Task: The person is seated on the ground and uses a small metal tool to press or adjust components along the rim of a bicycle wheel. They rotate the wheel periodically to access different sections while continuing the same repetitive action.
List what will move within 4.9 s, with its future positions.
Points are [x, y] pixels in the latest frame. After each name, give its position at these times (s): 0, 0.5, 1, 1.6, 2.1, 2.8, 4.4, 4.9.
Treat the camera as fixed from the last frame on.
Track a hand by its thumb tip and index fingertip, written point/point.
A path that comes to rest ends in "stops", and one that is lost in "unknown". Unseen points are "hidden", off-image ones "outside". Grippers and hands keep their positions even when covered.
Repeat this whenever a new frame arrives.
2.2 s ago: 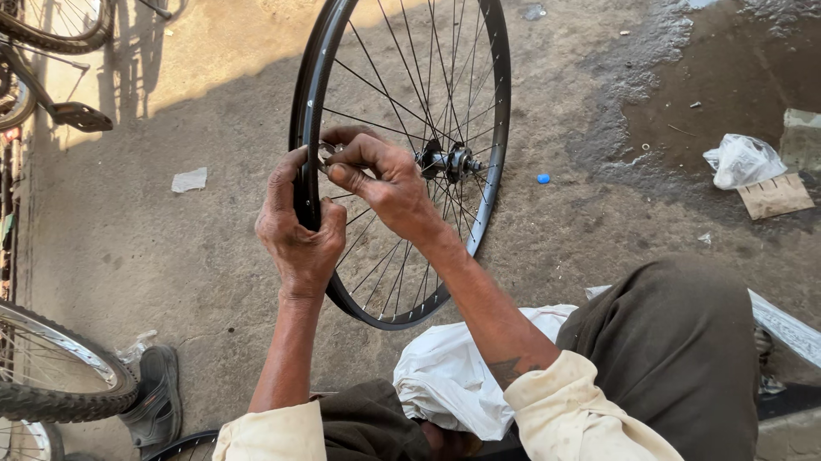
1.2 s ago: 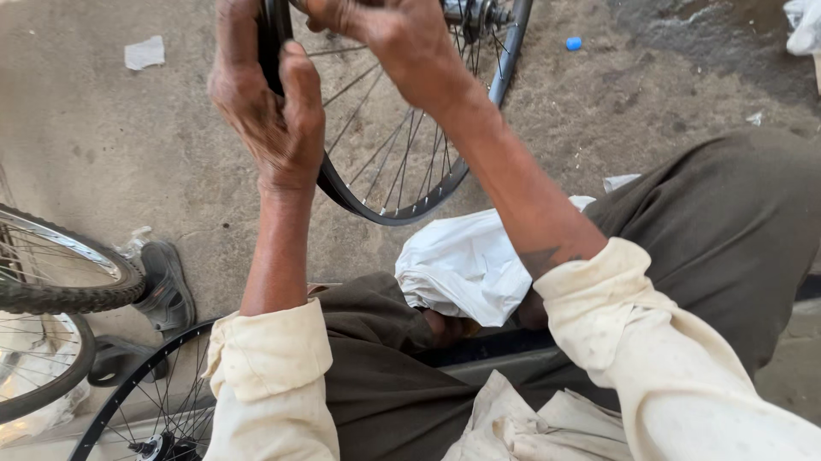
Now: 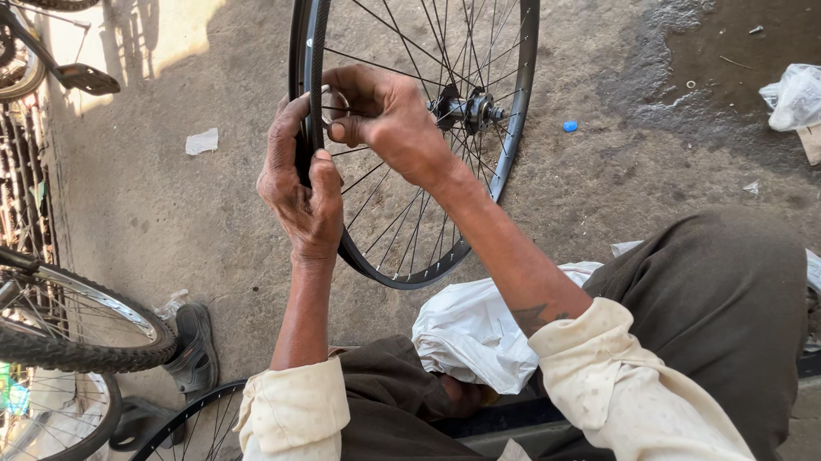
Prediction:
black spoked bicycle wheel: [449, 108] [447, 108] [458, 95] [454, 88] [446, 89] [442, 90] [456, 90] [437, 147]
round metal spoke wrench: [332, 105] [340, 113] [354, 82] [349, 107] [314, 113] [309, 111] [315, 120] hidden
left hand: [320, 157]/[304, 102] [325, 151]/[309, 101] [340, 167]/[304, 117] [324, 171]/[294, 106] [320, 180]/[286, 113] [315, 176]/[278, 115] [310, 158]/[289, 112] [320, 154]/[290, 111]
right hand: [333, 129]/[324, 86] [337, 141]/[340, 125] [347, 99]/[352, 100] [358, 123]/[346, 108] [330, 113]/[317, 102] [319, 109]/[304, 99] [299, 117]/[299, 93] [326, 116]/[322, 115]

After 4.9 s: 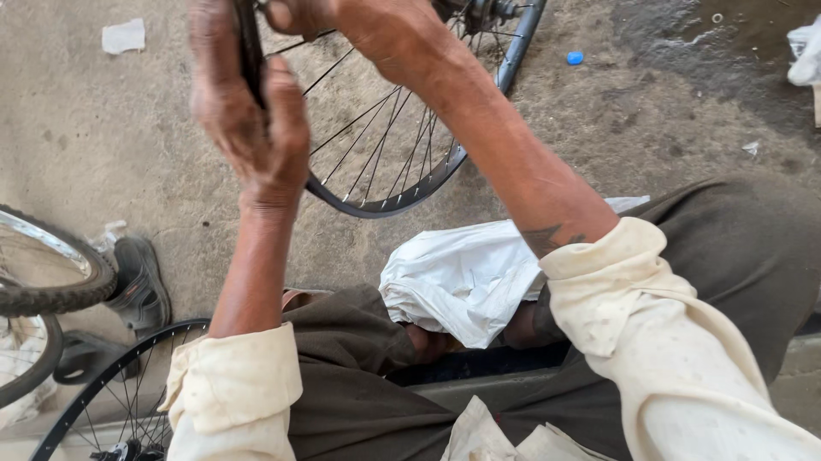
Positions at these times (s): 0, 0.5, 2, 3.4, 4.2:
black spoked bicycle wheel: [423, 64] [449, 13] [442, 1] [429, 6] [403, 1]
left hand: [267, 59]/outside [280, 30]/outside [239, 19]/outside [261, 77]/outside [188, 63]/outside

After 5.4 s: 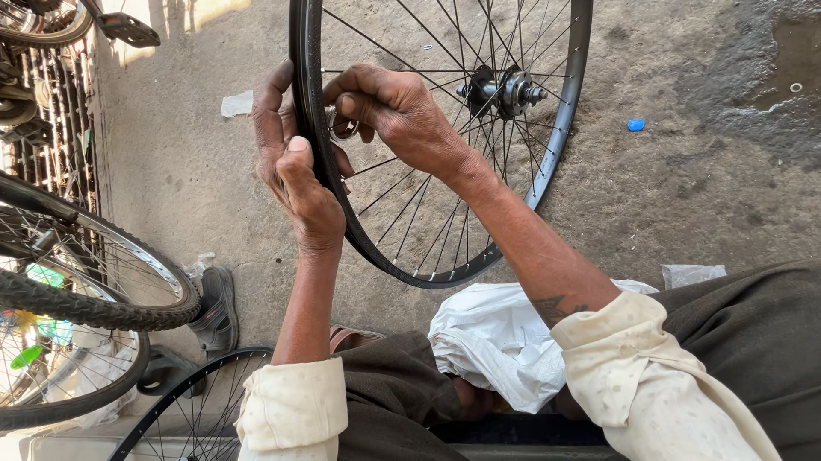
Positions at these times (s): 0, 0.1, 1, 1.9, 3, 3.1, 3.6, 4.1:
black spoked bicycle wheel: [477, 93] [478, 91] [478, 96] [476, 99] [501, 104] [502, 99] [506, 108] [490, 109]
round metal spoke wrench: [343, 123] [341, 122] [342, 129] [348, 130] [379, 92] [356, 90] [357, 66] [362, 57]
left hand: [289, 155]/[281, 71] [296, 143]/[283, 74] [291, 147]/[282, 77] [315, 134]/[302, 74] [371, 146]/[328, 95] [354, 134]/[313, 75] [353, 127]/[316, 55] [335, 150]/[307, 78]
right hand: [342, 104]/[328, 103] [346, 107]/[331, 104] [335, 136]/[319, 120] [340, 155]/[334, 144] [354, 110]/[347, 102] [358, 94]/[334, 77] [360, 66]/[348, 45] [369, 57]/[365, 48]

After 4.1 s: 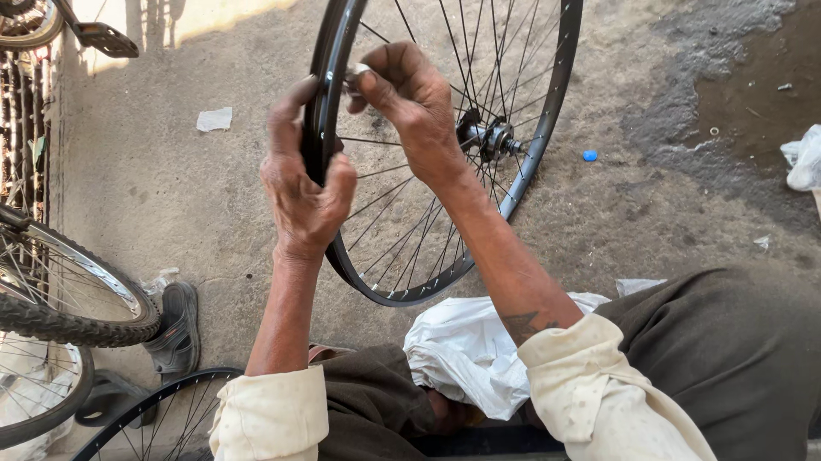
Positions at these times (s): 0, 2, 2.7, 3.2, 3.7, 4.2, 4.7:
round metal spoke wrench: [358, 79] [347, 114] [358, 100] [357, 106] [355, 102] [357, 99] [382, 107]
left hand: [329, 160]/[308, 94] [327, 178]/[302, 113] [345, 173]/[316, 99] [344, 169]/[327, 92] [346, 168]/[324, 88] [350, 176]/[313, 118] [340, 145]/[316, 118]
right hand: [365, 80]/[360, 72] [322, 130]/[300, 56] [363, 117]/[358, 89] [350, 99]/[345, 97] [350, 129]/[331, 84] [344, 101]/[338, 76] [370, 90]/[364, 82]

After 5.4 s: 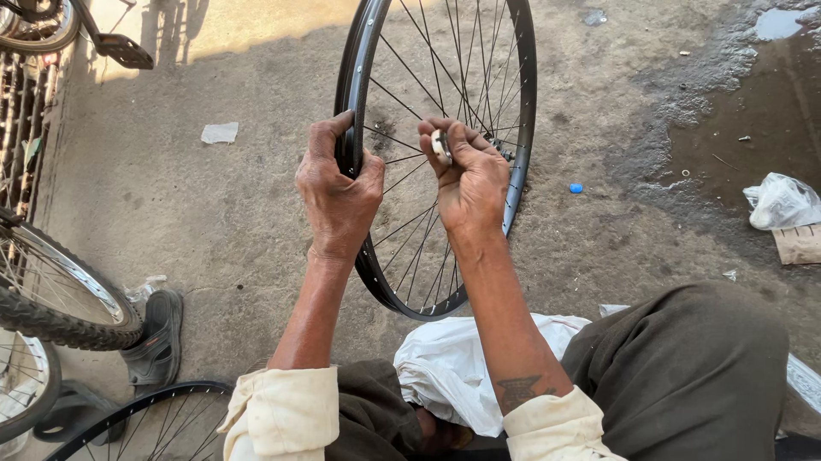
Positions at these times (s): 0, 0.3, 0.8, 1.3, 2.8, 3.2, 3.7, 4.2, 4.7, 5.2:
black spoked bicycle wheel: [462, 151] [463, 147] [461, 145] [463, 148] [460, 156] [458, 160] [464, 159] [463, 159] [447, 135] [454, 154]
round metal spoke wrench: [441, 146] [463, 144] [454, 137] [406, 132] [355, 132] [365, 124] [370, 116] [391, 123] [412, 130] [385, 111]
left hand: [369, 151]/[349, 120] [375, 150]/[354, 118] [378, 148]/[357, 115] [364, 158]/[348, 118] [338, 158]/[335, 130] [350, 160]/[350, 125] [351, 158]/[351, 121] [361, 164]/[349, 116] [379, 184]/[349, 125] [373, 170]/[353, 102]
right hand: [459, 125]/[444, 123] [479, 145]/[468, 134] [487, 136]/[455, 134] [417, 150]/[411, 138] [362, 142]/[358, 115] [350, 124]/[343, 120] [358, 136]/[357, 123] [373, 133]/[376, 128] [411, 144]/[413, 139] [393, 114]/[383, 102]

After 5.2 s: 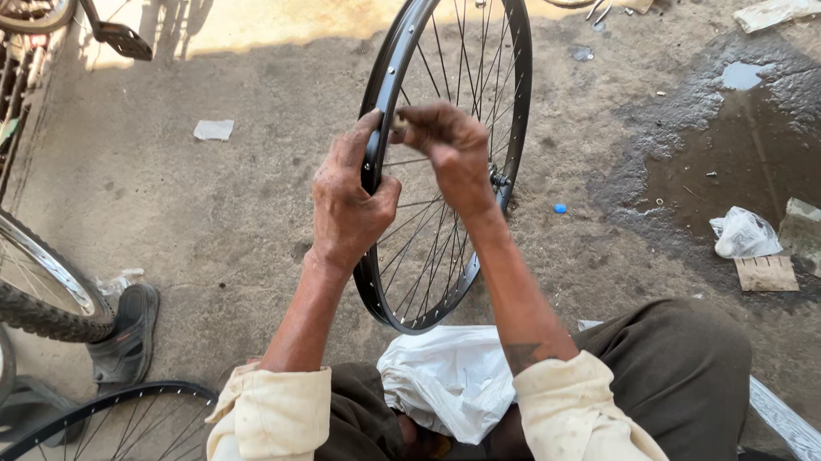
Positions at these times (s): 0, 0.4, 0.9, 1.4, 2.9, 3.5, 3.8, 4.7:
round metal spoke wrench: [400, 122] [386, 128] [375, 127] [363, 122] [424, 100] [394, 135] [379, 123] [373, 134]
left hand: [383, 176]/[372, 111] [373, 168]/[361, 112] [355, 165]/[350, 110] [350, 162]/[341, 114] [400, 185]/[382, 128] [385, 171]/[373, 113] [368, 173]/[359, 117] [359, 177]/[353, 116]
right hand: [407, 125]/[399, 113] [394, 122]/[393, 131] [364, 128]/[374, 90] [355, 137]/[348, 98] [412, 114]/[425, 73] [400, 138]/[387, 106] [378, 118]/[364, 107] [351, 127]/[345, 123]

